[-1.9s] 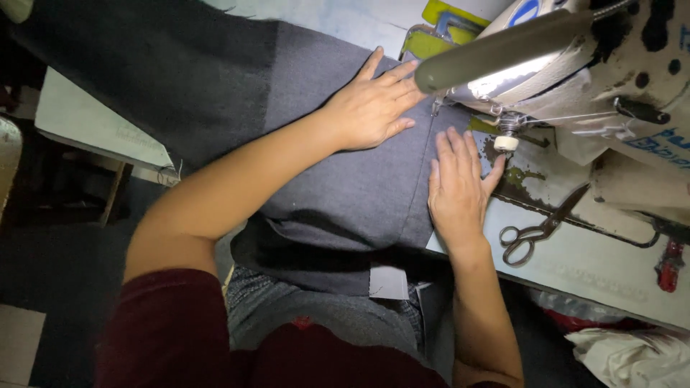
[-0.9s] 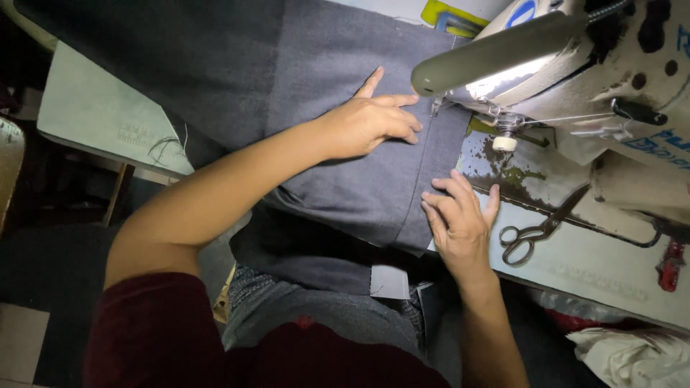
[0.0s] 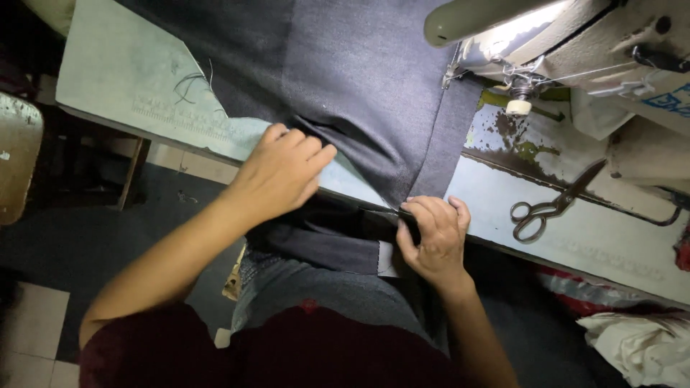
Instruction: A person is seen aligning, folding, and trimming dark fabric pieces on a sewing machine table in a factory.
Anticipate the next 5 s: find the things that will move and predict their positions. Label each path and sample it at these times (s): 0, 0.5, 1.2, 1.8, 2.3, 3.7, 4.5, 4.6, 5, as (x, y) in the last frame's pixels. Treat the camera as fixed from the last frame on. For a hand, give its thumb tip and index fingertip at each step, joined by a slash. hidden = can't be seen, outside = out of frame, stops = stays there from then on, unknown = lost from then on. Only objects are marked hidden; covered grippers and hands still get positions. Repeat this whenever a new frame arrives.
dark gray denim panel: (313, 59) (315, 62) (301, 68) (308, 32) (315, 18) outside outside stops
dark gray denim panel: (318, 239) (318, 239) (318, 239) (318, 239) (318, 239) (358, 203) (364, 204) (363, 205) (364, 219)
left hand: (315, 175)/(333, 152) (327, 197)/(329, 157) (402, 142)/(426, 123) (406, 114)/(430, 96) (392, 115)/(425, 111) (413, 72)/(433, 85) (315, 205)/(306, 193) (321, 205)/(318, 196) (293, 243)/(294, 235)
right hand: (400, 221)/(403, 204) (402, 222)/(411, 205) (410, 218)/(414, 213) (422, 186)/(424, 182) (431, 175)/(428, 165) (455, 108)/(452, 91) (402, 225)/(407, 198) (413, 226)/(406, 197) (465, 263)/(466, 218)

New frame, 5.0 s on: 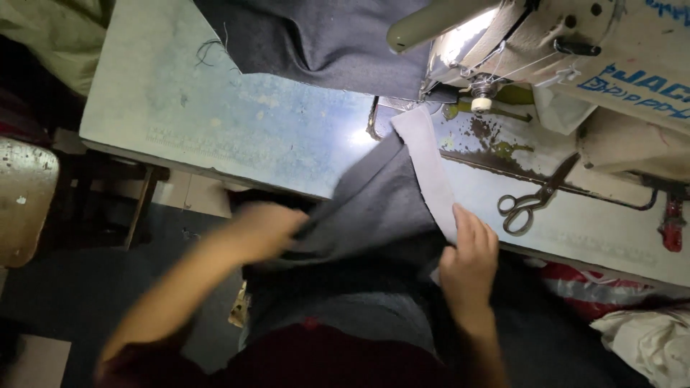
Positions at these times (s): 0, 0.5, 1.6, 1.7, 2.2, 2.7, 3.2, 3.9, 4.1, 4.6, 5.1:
dark gray denim panel: (361, 221) (253, 130) (256, 133) (256, 133) (254, 124) (256, 126) (255, 124) (257, 113) (260, 104) (262, 125) (264, 114)
left hand: (297, 246)/(297, 239) (392, 116)/(404, 118) (401, 144)/(420, 119) (398, 136)/(418, 115) (397, 126)/(416, 109) (402, 120)/(418, 100) (398, 122)/(411, 113) (397, 117)/(409, 104) (399, 109)/(413, 94) (397, 145)/(418, 126) (395, 126)/(404, 120)
right hand: (459, 252)/(454, 208) (373, 233)/(368, 231) (431, 156)/(430, 131) (432, 155)/(433, 130) (422, 123)/(445, 98) (414, 131)/(409, 117) (455, 130)/(450, 114) (440, 118)/(435, 103) (441, 110)/(437, 93) (413, 213)/(418, 188) (405, 186)/(409, 181)

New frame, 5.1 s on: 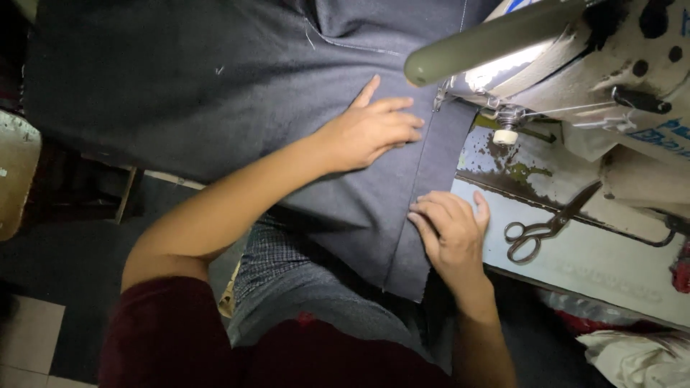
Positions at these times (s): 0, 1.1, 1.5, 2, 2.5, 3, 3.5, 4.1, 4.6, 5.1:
dark gray denim panel: (259, 113) (262, 109) (268, 88) (266, 75) (262, 66) (249, 51) (245, 53) (234, 71) (212, 87) (200, 88)
metal scissors: (553, 225) (553, 225) (553, 225) (553, 225) (553, 225) (553, 225) (553, 225) (541, 267) (431, 238) (396, 175)
left hand: (405, 144)/(416, 137) (399, 174)/(419, 165) (404, 137)/(415, 131) (411, 136)/(415, 141) (383, 133)/(412, 149) (391, 94)/(418, 118) (420, 26)/outside (435, 47)/(433, 35) (402, 43)/(401, 34) (375, 48)/(372, 35)
right hand: (410, 214)/(414, 208) (404, 232)/(408, 224) (417, 199)/(420, 193) (432, 193)/(420, 184) (454, 179)/(428, 162) (465, 152)/(433, 133) (510, 192)/(503, 175) (516, 289)/(534, 289) (439, 259)/(424, 274) (418, 183)/(392, 209)

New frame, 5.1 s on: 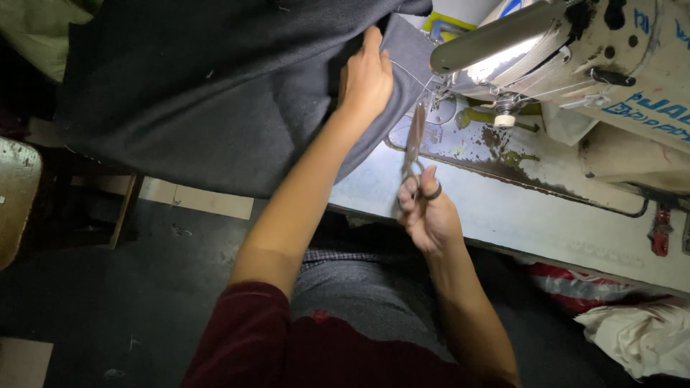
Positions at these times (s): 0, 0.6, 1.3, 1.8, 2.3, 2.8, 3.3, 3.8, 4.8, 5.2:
dark gray denim panel: hidden (354, 31) (301, 102) (290, 151) (306, 133) (310, 126) (311, 108) (315, 92) (317, 76) (325, 61)
dark gray denim panel: (237, 92) (262, 145) (356, 275) (359, 248) (359, 248) (359, 248) (359, 248) (359, 248) (363, 222) (383, 216)
metal scissors: (412, 162) (528, 216) (551, 211) stops
left hand: (383, 53)/(380, 42) (377, 224)/(381, 217) (437, 175)/(439, 169) (421, 194)/(431, 156) (429, 161)/(440, 119) (430, 147)/(438, 114) (417, 152)/(434, 132) (418, 129)/(436, 122) (402, 140)/(424, 139) (394, 117)/(430, 109)
right hand: (434, 165)/(412, 191) (505, 230)/(524, 232) (389, 218)/(409, 200) (418, 209)/(430, 187) (424, 195)/(436, 170) (428, 181)/(432, 163) (448, 210)/(422, 190) (440, 199)/(420, 186) (438, 185)/(426, 188) (437, 163)/(431, 162)

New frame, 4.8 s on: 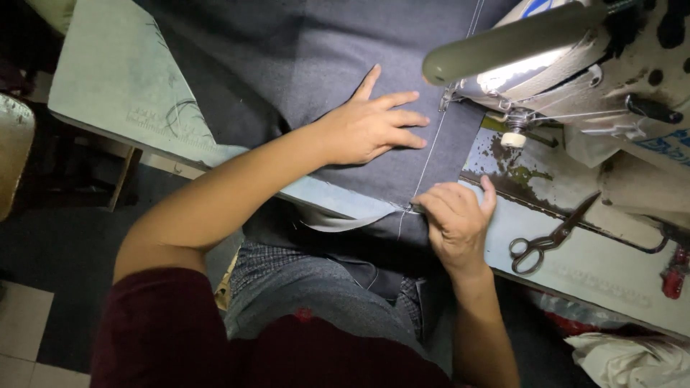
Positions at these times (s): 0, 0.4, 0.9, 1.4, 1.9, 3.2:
dark gray denim panel: (302, 65) (314, 47) (320, 36) (329, 26) (335, 28) (350, 38)
dark gray denim panel: (334, 239) (358, 235) (367, 227) (379, 215) (383, 216) (258, 141)
left hand: (396, 145)/(421, 147) (392, 117)/(433, 113) (390, 118)/(422, 125) (401, 94)/(435, 102) (329, 234)/(311, 245) (411, 184)/(432, 152)
right hand: (429, 201)/(416, 203) (432, 176)/(425, 174) (445, 161)/(440, 156) (459, 131)/(453, 130) (461, 120)/(455, 119) (436, 176)/(430, 163)

